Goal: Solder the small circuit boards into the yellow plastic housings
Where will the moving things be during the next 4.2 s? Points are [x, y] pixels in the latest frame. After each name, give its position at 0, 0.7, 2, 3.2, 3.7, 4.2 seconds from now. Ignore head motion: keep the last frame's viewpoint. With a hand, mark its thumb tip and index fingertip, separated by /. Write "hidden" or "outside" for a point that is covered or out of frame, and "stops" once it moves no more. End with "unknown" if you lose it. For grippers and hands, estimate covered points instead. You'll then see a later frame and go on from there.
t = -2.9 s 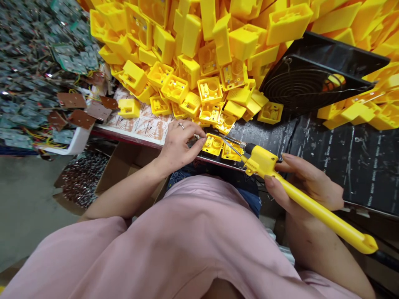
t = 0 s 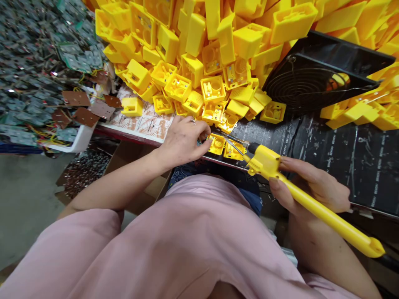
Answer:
yellow soldering gun: [276, 176] [272, 174] [299, 145] [243, 136] [250, 156] [260, 180]
left hand: [208, 138]/[207, 136] [205, 137]/[206, 136] [207, 133]/[204, 136] [207, 137]/[205, 137] [203, 142]/[202, 146] [203, 143]/[201, 147]
right hand: [266, 174]/[279, 156] [258, 174]/[279, 153] [267, 163]/[278, 146] [219, 152]/[221, 146] unknown

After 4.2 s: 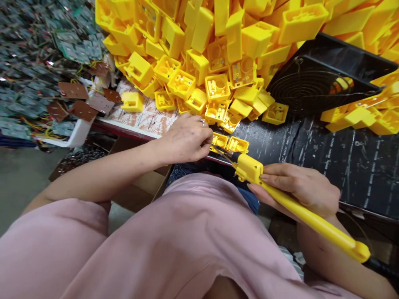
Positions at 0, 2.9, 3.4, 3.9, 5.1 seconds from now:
yellow soldering gun: [262, 180] hidden [325, 137] [293, 144] [327, 175]
small wired circuit board: hidden outside [256, 144] [260, 136] hidden
left hand: [205, 142]/[202, 145] outside/[31, 2] [238, 123]/[253, 129] [263, 133]/[257, 127] [218, 139]/[222, 138]

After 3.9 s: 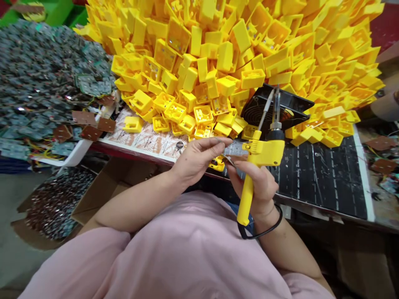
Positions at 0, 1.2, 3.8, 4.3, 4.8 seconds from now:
yellow soldering gun: [261, 154] [283, 175] hidden hidden [271, 185]
left hand: [235, 146]/[233, 143] [207, 154]/[210, 154] [210, 154]/[207, 154] stops
right hand: [230, 164]/[232, 165] [275, 192]/[312, 153] unknown

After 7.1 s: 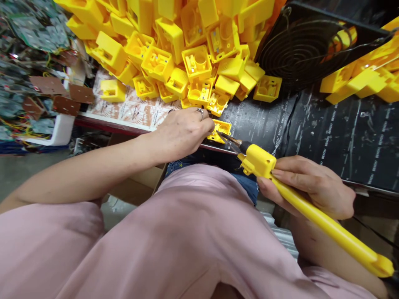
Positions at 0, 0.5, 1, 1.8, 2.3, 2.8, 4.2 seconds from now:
yellow soldering gun: [270, 174] [285, 178] [264, 175] [298, 158] [327, 146] [333, 138] [272, 120]
yellow plastic housing: [217, 102] [217, 102] [217, 102] [217, 102] [217, 102] [217, 102] [227, 105]
left hand: [207, 128]/[203, 130] [204, 127]/[201, 128] [205, 128]/[202, 130] [207, 127]/[203, 130] [207, 127]/[202, 130] [180, 113]/[179, 111] [205, 119]/[215, 110]
right hand: [258, 176]/[266, 178] [267, 179]/[287, 162] [250, 174]/[262, 180] [285, 168]/[290, 157] [297, 158]/[387, 141] [278, 162]/[301, 134] [237, 140]/[241, 121]

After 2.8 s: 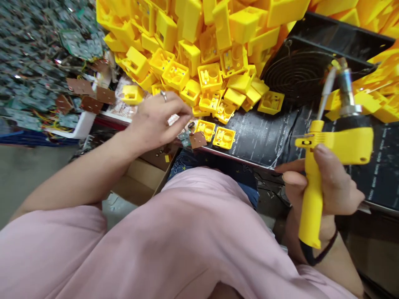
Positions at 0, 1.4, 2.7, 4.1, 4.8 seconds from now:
yellow soldering gun: [327, 148] [273, 129] [248, 128] hidden [243, 110]
yellow plastic housing: [209, 101] [209, 101] [198, 135] [206, 133] [206, 133]
yellow plastic housing: [224, 111] [233, 114] [224, 140] [225, 136] [225, 136]
left hand: [191, 118]/[189, 116] [213, 125]/[222, 117] [188, 122]/[190, 128] [114, 94]/[123, 97] [188, 105]/[199, 94]
right hand: [279, 167]/[299, 143] [240, 146]/[246, 129] [224, 154]/[226, 137] unknown

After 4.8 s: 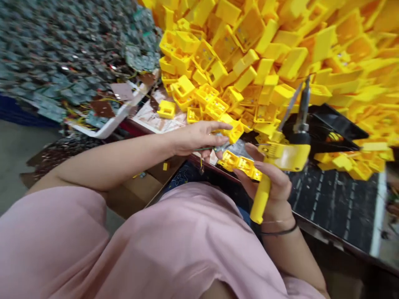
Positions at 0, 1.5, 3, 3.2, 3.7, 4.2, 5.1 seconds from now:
yellow soldering gun: [282, 158] [323, 167] hidden [284, 187] [268, 186] [278, 187] [290, 190]
small wired circuit board: [213, 156] [270, 163] hidden hidden hidden hidden [215, 153]
left hand: [234, 140]/[234, 128] [205, 42]/[191, 9] [222, 149]/[219, 149] [221, 148]/[217, 148] [223, 148]/[218, 148] [223, 149]/[219, 147] [218, 144]/[218, 144]
right hand: [235, 171]/[249, 165] [267, 170]/[303, 169] unknown

